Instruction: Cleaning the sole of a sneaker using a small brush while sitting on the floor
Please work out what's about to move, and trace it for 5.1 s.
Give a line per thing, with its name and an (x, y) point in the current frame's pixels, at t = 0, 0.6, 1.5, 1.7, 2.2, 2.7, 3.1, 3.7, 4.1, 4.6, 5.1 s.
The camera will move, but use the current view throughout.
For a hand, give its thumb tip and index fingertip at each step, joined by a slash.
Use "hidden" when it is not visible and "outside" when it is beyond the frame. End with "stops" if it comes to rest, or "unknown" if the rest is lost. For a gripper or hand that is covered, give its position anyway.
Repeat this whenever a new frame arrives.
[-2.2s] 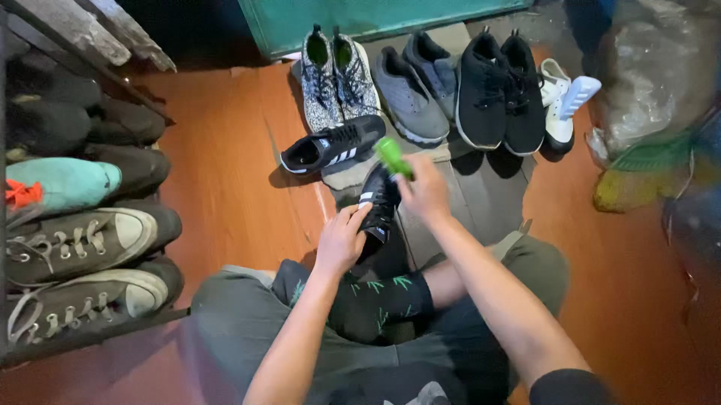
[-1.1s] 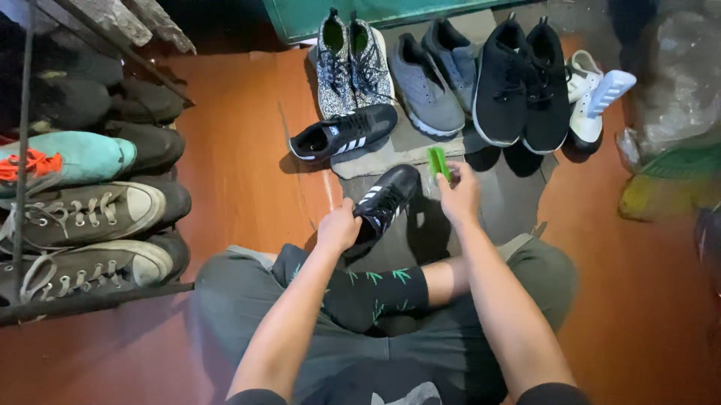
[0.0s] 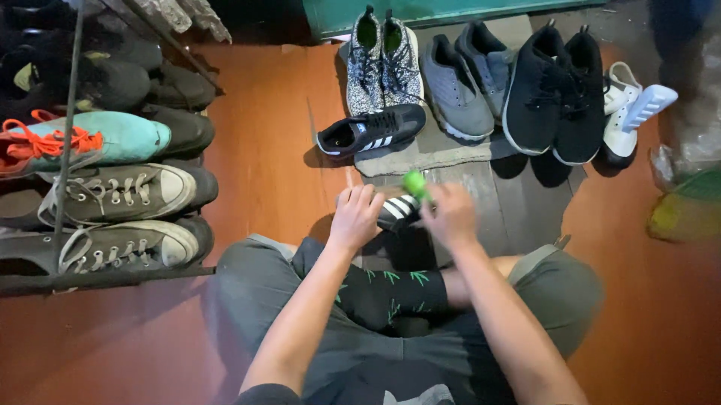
black sneaker with white stripes and gum sole: (392, 209) (396, 197) (393, 192) (392, 190) (394, 185) (392, 183) (395, 184) (406, 191) (410, 194) (425, 184) (393, 171)
small green brush: (417, 187) (455, 170) (423, 177) (452, 164) (452, 164) (454, 172) (457, 169) (436, 200) (427, 194) (416, 186) (405, 178)
left hand: (371, 216)/(378, 200) (366, 209)/(372, 191) (370, 201)/(369, 191) (368, 201)/(367, 190) (368, 202)/(366, 189) (365, 202)/(363, 189) (367, 209)/(365, 190) (375, 209)/(375, 195) (385, 229)/(397, 206) (399, 226)/(381, 181) (386, 206)/(358, 171)
right hand: (424, 201)/(428, 189) (455, 182)/(463, 171) (421, 193)/(430, 176) (454, 176)/(464, 161) (449, 179)/(460, 165) (451, 183)/(460, 174) (453, 181)/(462, 170) (440, 188)/(437, 181) (459, 173)/(442, 189) (476, 176)/(460, 172) (409, 198)/(411, 171)

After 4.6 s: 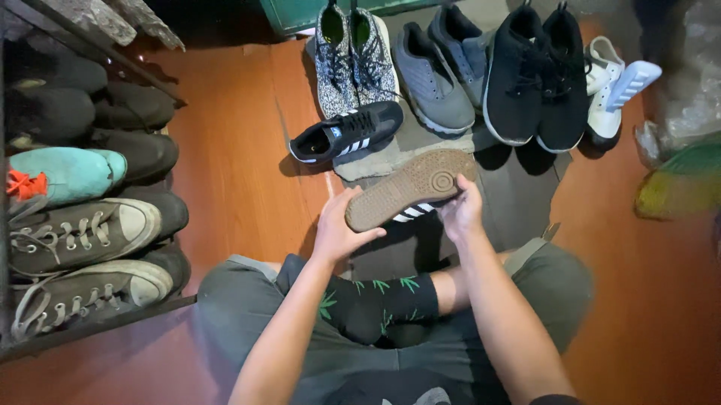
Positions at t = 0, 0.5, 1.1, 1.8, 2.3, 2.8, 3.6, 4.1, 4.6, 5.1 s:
black sneaker with white stripes and gum sole: (408, 189) (372, 181) (385, 208) (371, 205) (379, 195) (374, 201) (382, 198) (379, 198) (383, 198) (385, 196)
small green brush: (399, 193) (385, 186) (435, 176) (398, 183) (357, 209) (416, 178) (435, 179) (420, 176) (420, 194) (429, 196)
left hand: (383, 238)/(360, 192) (368, 219)/(335, 184) (380, 242)/(359, 202) (377, 232)/(350, 197) (372, 228)/(345, 196) stops
right hand: (460, 174)/(444, 170) (391, 207)/(391, 178) (438, 187)/(444, 167) (399, 195)/(399, 173) (363, 224)/(358, 201) (425, 182)/(425, 170) (433, 188)/(442, 175) (421, 185)/(429, 171) (418, 202)/(421, 187) (428, 203)/(431, 189)

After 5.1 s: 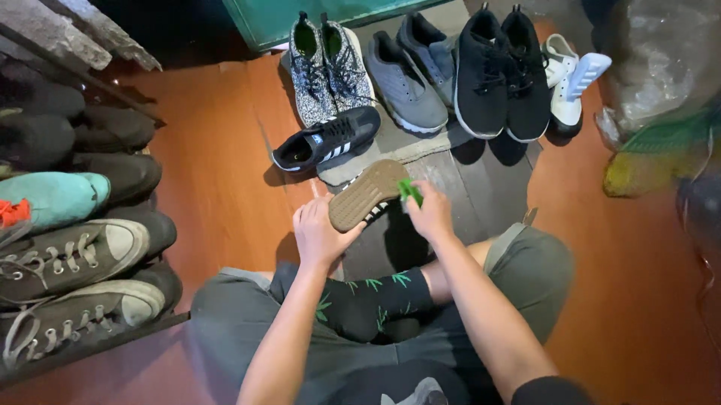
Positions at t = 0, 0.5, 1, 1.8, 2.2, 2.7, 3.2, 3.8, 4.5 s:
small green brush: (410, 192) (413, 191) (407, 190) (396, 167) (368, 188) (414, 173) (356, 202) (411, 169) (416, 171)
right hand: (410, 199)/(411, 185) (411, 196)/(414, 184) (405, 197)/(408, 182) (398, 177)/(399, 160) (371, 198)/(371, 183) (415, 176)/(421, 168) (359, 212)/(359, 200) (411, 174)/(417, 164) (418, 176)/(423, 167)

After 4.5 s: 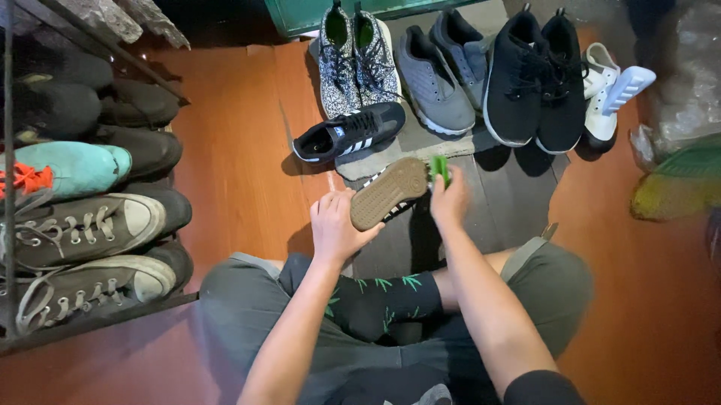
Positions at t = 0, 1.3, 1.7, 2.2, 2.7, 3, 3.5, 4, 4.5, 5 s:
small green brush: (438, 172) (411, 166) (439, 168) (442, 175) (387, 187) (433, 168) (397, 179) (382, 190) (444, 174) (416, 174)
right hand: (440, 178)/(447, 168) (412, 174)/(415, 161) (438, 174)/(444, 163) (440, 181)/(449, 172) (390, 197)/(391, 182) (434, 176)/(441, 164) (399, 188)/(400, 174) (389, 201)/(392, 186) (443, 180)/(454, 174) (418, 181)/(424, 168)

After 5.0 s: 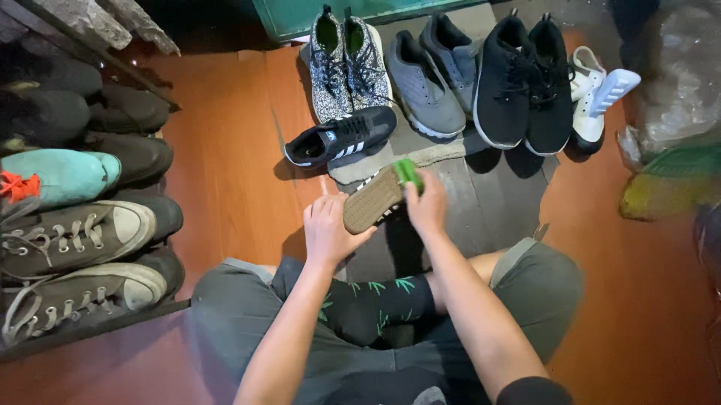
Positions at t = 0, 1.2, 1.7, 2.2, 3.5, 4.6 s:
black sneaker with white stripes and gum sole: (377, 198) (378, 182) (456, 156) (428, 169) (419, 180) (398, 197)
small green brush: (408, 175) (431, 188) stops
left hand: (370, 230)/(348, 197) (352, 224)/(326, 194) (242, 182)/(273, 148) (307, 155)/(353, 130) (399, 210)/(389, 195) (421, 241)/(374, 209)
right hand: (410, 183)/(416, 170) (446, 161)/(436, 155) (558, 133)/(560, 108) (493, 145)/(495, 122) (403, 200)/(465, 178) (420, 208)/(424, 194)

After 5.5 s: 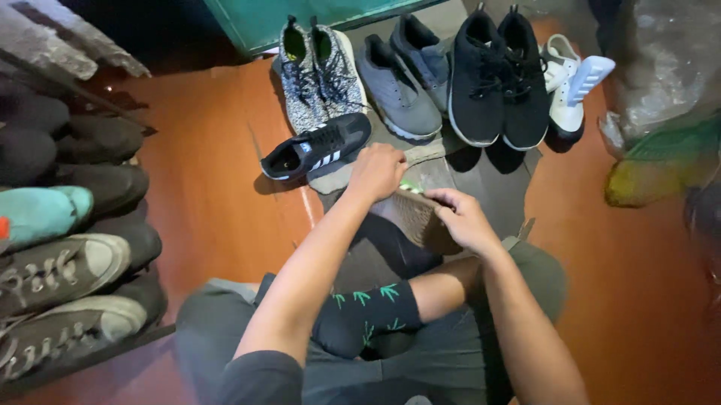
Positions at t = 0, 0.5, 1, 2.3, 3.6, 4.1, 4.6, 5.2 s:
black sneaker with white stripes and gum sole: (417, 216) (468, 188) (471, 169) (395, 175) (397, 175) (398, 173) (403, 188) (396, 175)
small green brush: (410, 188) hidden hidden (341, 184) (368, 106) (413, 175) (382, 121) (411, 202)
left hand: (406, 165)/(401, 164) (407, 188)/(406, 173) (427, 206)/(435, 178) (348, 191)/(342, 176) (377, 109)/(363, 106) (422, 183)/(416, 164) (391, 128)/(381, 112) (425, 208)/(418, 190)
right hand: (437, 209)/(425, 192) (517, 192)/(510, 176) (519, 186)/(516, 172) (424, 182)/(428, 166) (427, 173)/(427, 170) (429, 177)/(425, 173) (425, 183)/(423, 177) (429, 174)/(426, 172)

